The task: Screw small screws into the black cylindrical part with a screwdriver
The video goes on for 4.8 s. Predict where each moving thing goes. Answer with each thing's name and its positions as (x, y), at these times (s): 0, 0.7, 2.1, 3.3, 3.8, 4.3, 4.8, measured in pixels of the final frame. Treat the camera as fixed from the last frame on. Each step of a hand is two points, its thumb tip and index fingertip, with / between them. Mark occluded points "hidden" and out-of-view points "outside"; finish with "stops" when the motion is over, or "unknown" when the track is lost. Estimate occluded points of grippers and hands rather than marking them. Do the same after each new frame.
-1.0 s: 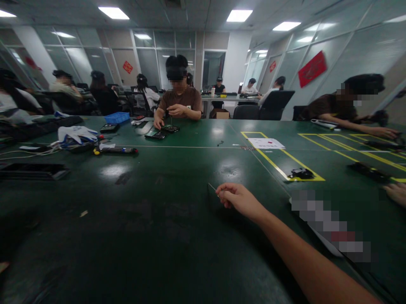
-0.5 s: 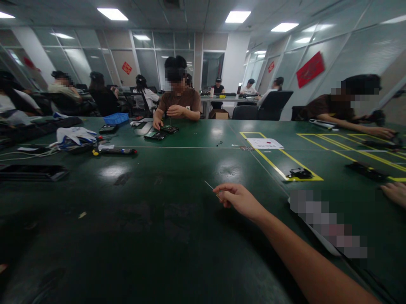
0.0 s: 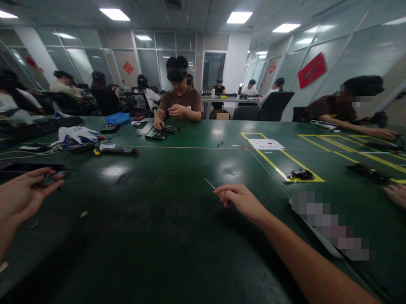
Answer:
small screwdriver with clear amber handle: (218, 191) (232, 184) (233, 192) stops
black cylindrical part with silver rim: (48, 180) (198, 197) (205, 205) stops
small dark round insert: hidden (199, 196) (206, 205) stops
left hand: (48, 174)/(54, 172) (206, 208)/(204, 189) (212, 219)/(211, 198) stops
right hand: (220, 194)/(214, 194) (237, 176)/(231, 176) (232, 192)/(227, 187) (233, 195)/(228, 190) (231, 197)/(226, 192) (233, 195)/(227, 192) (234, 195)/(228, 192)

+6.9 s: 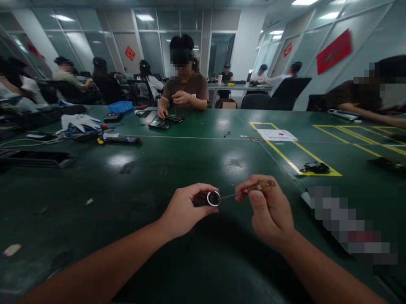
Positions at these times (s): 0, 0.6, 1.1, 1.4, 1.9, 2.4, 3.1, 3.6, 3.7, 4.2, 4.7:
small screwdriver with clear amber handle: (249, 190) (248, 190) (249, 189) (248, 189) (230, 197) (224, 200) (223, 199) (222, 197) (220, 198) (238, 177) (235, 185)
black cylindrical part with silver rim: (212, 198) (213, 200) (212, 200) (212, 199) (209, 197) (206, 201) (205, 200) (201, 189) (200, 188) (194, 182) (194, 181)
left hand: (219, 212)/(219, 191) (219, 212)/(219, 192) (219, 212)/(219, 192) (219, 211)/(218, 191) (216, 206)/(216, 190) (211, 205)/(219, 195) (210, 205)/(216, 194) (203, 197)/(206, 182) (202, 195)/(205, 181) (196, 188)/(198, 175) (196, 187)/(199, 175)
right hand: (250, 190)/(242, 187) (246, 192)/(241, 185) (249, 189)/(242, 183) (247, 191)/(240, 185) (219, 198)/(218, 199) (217, 201)/(215, 208) (215, 202)/(215, 206) (219, 199)/(217, 202) (219, 201)/(218, 204) (235, 177)/(235, 179) (234, 186)/(232, 186)

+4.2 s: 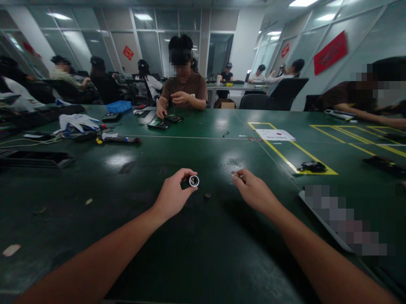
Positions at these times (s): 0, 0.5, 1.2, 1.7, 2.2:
small screwdriver with clear amber handle: (237, 176) (234, 184) stops
black cylindrical part with silver rim: (193, 181) (194, 180) (186, 183) (183, 181) (189, 176)
left hand: (196, 187)/(198, 174) (195, 186)/(199, 174) (189, 189)/(192, 171) (163, 163)/(163, 157) (191, 181)/(195, 172)
right hand: (234, 176)/(234, 177) (233, 185)/(231, 185) (236, 186)/(232, 184) stops

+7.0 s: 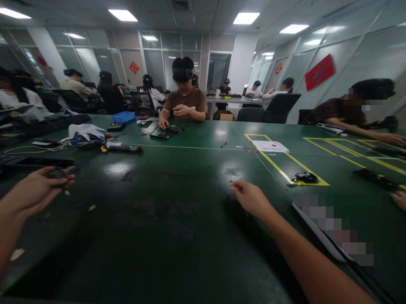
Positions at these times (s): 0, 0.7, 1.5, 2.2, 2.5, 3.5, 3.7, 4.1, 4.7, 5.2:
small screwdriver with clear amber handle: (237, 188) (226, 191) (230, 193) (230, 195) (232, 194) (231, 195) (230, 195) (231, 194) (232, 186) (211, 198)
black cylindrical part with silver rim: hidden (199, 188) (205, 194) stops
right hand: (232, 187)/(230, 189) (225, 186)/(223, 188) (225, 195)/(219, 194) (225, 195)/(219, 194) (226, 195)/(220, 194) (226, 196)/(221, 197) (226, 196)/(219, 199) (227, 195)/(219, 195) (230, 192)/(224, 182) (214, 208)/(208, 202)

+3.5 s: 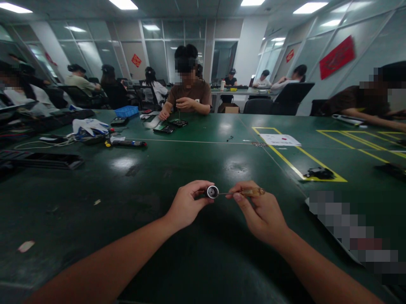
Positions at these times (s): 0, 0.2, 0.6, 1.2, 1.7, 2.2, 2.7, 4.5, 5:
small screwdriver with clear amber handle: (243, 193) (242, 193) (243, 192) (244, 183) (219, 195) (223, 194) stops
black cylindrical part with silver rim: (212, 192) (212, 192) (213, 193) (210, 189) (210, 191) (209, 195) (194, 203) (211, 196) (211, 197)
left hand: (213, 201)/(215, 186) (214, 201)/(215, 186) (215, 202)/(216, 186) (212, 199)/(212, 184) (212, 200)/(214, 187) (211, 204)/(214, 191) (200, 217)/(197, 200) unknown
right hand: (236, 193)/(230, 194) (236, 194)/(228, 196) (237, 192)/(228, 192) (240, 188)/(233, 178) (221, 205)/(215, 198) (210, 212)/(205, 197) (203, 211)/(197, 209) (212, 200)/(210, 198) (213, 203)/(210, 202)

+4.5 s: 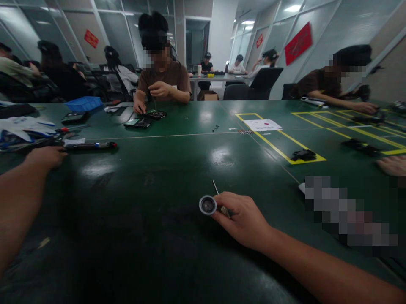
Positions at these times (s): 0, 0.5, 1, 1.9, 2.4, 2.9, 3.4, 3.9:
black cylindrical part with silver rim: (207, 205) (208, 208) (210, 203) (210, 210) (181, 190) (186, 188) (192, 192) (193, 192)
large black and yellow screwdriver: hidden hidden (146, 228) (216, 246) (209, 224) (220, 207) (277, 187) (274, 188)
right hand: (210, 212)/(207, 209) (211, 215)/(208, 214) (212, 213)/(209, 213) (217, 213)/(209, 210) (219, 234)/(198, 235) (223, 212)/(210, 197) (272, 182)/(267, 165) (273, 188)/(273, 163)

